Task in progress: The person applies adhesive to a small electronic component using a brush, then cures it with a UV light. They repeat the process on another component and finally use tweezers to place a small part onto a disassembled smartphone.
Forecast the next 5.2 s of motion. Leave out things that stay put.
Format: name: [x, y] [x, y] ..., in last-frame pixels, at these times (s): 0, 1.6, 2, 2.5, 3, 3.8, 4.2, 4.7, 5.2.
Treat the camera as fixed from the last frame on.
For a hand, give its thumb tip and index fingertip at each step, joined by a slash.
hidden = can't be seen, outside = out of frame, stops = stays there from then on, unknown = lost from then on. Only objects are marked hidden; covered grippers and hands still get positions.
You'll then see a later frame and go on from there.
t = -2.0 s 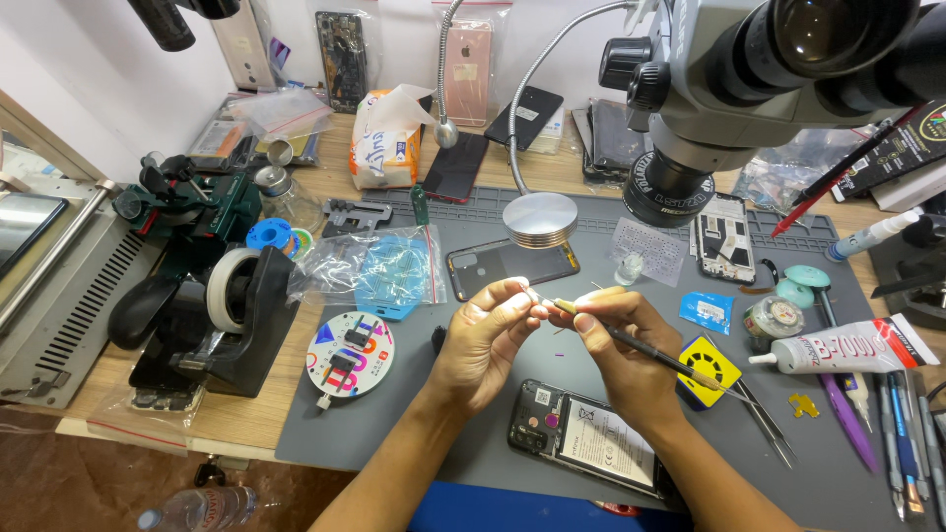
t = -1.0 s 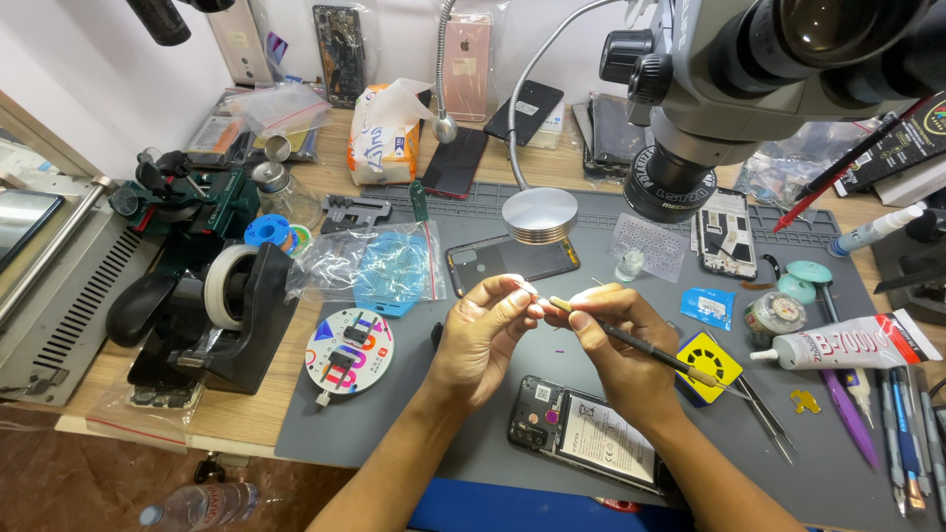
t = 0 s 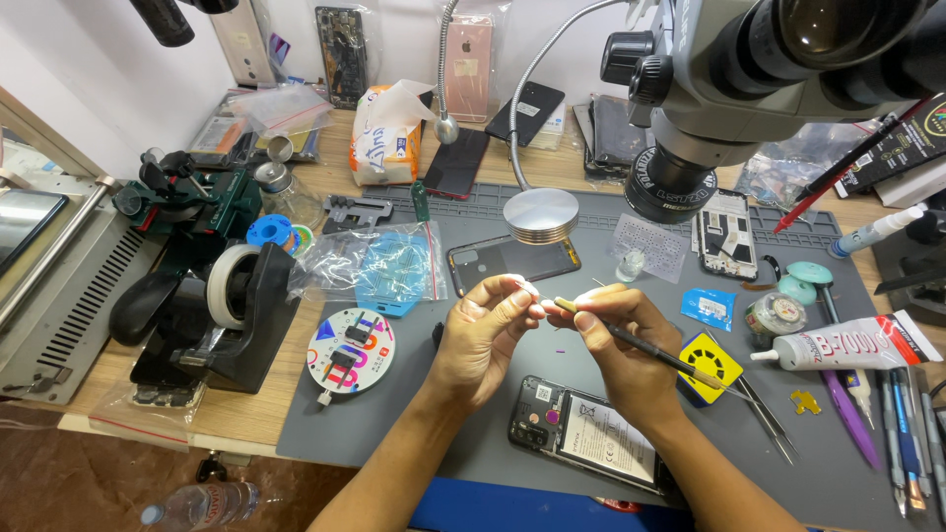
black and brass applicator tool: [645, 346] [643, 339] [645, 339] [644, 338] [644, 339] [647, 339] [664, 336] [786, 367] [780, 382]
tiny electronic component: [534, 294] [533, 296] [534, 294] [536, 295] [535, 297] [534, 292] [535, 295] [539, 298] [524, 348]
left hand: [523, 292]/[522, 282] [522, 292]/[519, 281] [523, 293]/[520, 282] [530, 298]/[531, 288] [531, 298]/[531, 288] [528, 298]/[529, 284] [528, 300]/[527, 283] [534, 308]/[527, 293] [522, 356]/[512, 339]
right hand: [586, 313]/[585, 307] [568, 318]/[573, 306] [573, 316]/[577, 306] [569, 319]/[574, 303] [568, 320]/[571, 303] [577, 318]/[578, 303] [614, 312]/[597, 313] [764, 392]/[796, 438] [743, 381]/[767, 352]

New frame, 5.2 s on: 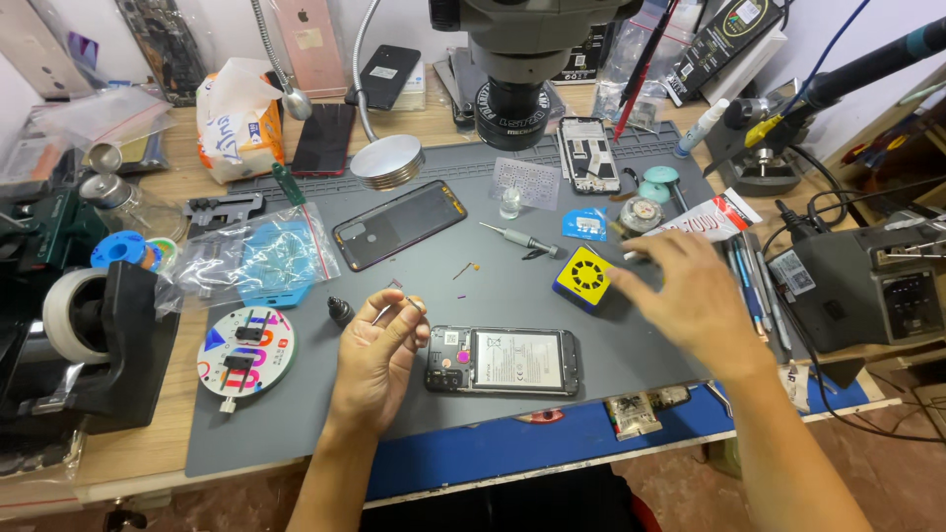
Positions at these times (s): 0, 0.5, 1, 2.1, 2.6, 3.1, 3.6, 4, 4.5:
blue and yellow UV lamp: [587, 279] [518, 285] [421, 307] [418, 311] [415, 311] [420, 311] [421, 309] [406, 301] [416, 293]
tiny electronic component: [415, 301] [413, 314] [404, 318] [408, 328] stops
left hand: [414, 309]/[402, 296] [410, 322]/[394, 311] [404, 321]/[391, 308] [411, 323]/[403, 309] [415, 325]/[410, 315] [421, 326]/[418, 320] [420, 327]/[415, 325] [412, 329]/[405, 326] [410, 326]/[404, 322]
right hand: [610, 279]/[626, 250] [508, 312]/[507, 244] [424, 310]/[408, 271] [420, 320]/[403, 273] [417, 319]/[399, 269] [421, 309]/[398, 271] [421, 305]/[399, 274] [415, 308]/[390, 272] [428, 301]/[393, 270]

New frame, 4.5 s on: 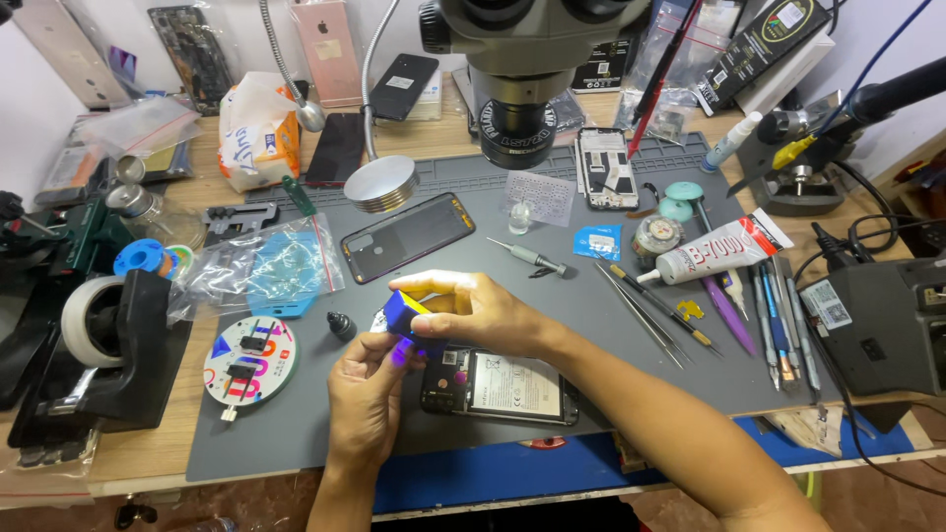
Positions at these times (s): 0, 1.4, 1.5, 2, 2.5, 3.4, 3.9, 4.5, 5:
blue and yellow UV lamp: [408, 315] [425, 309] stops
tiny electronic component: [405, 343] [422, 327] stops
left hand: [407, 345]/[402, 340] [427, 326]/[420, 322] stops
right hand: [417, 326]/[389, 289] [428, 310]/[404, 275] [430, 308]/[406, 274] [436, 301]/[409, 271] stops

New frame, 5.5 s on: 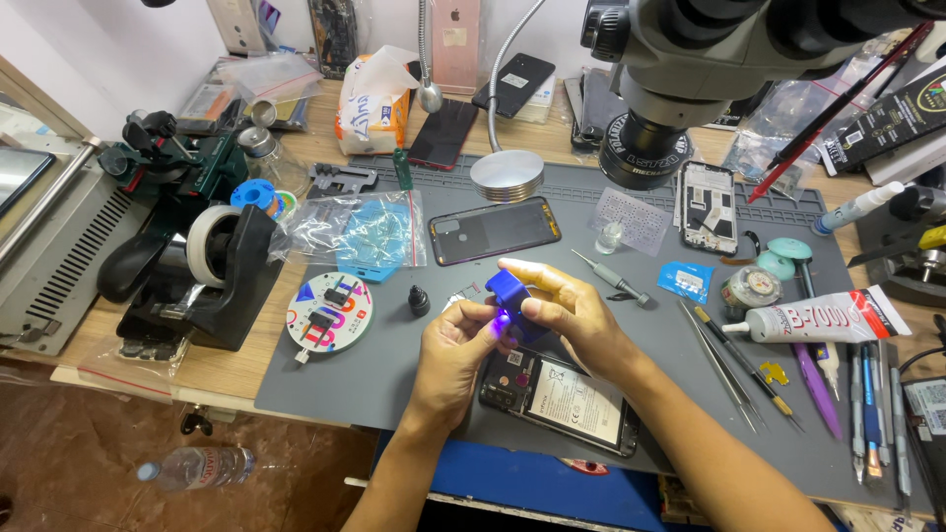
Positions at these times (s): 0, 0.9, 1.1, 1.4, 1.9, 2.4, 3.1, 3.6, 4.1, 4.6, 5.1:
left hand: [509, 319]/[500, 315] [501, 314]/[494, 296] [496, 312]/[492, 297] [496, 315]/[493, 303] [496, 316]/[495, 302] [494, 314]/[495, 300] [496, 312]/[498, 302] [489, 310]/[494, 301] [503, 319]/[500, 304] stops

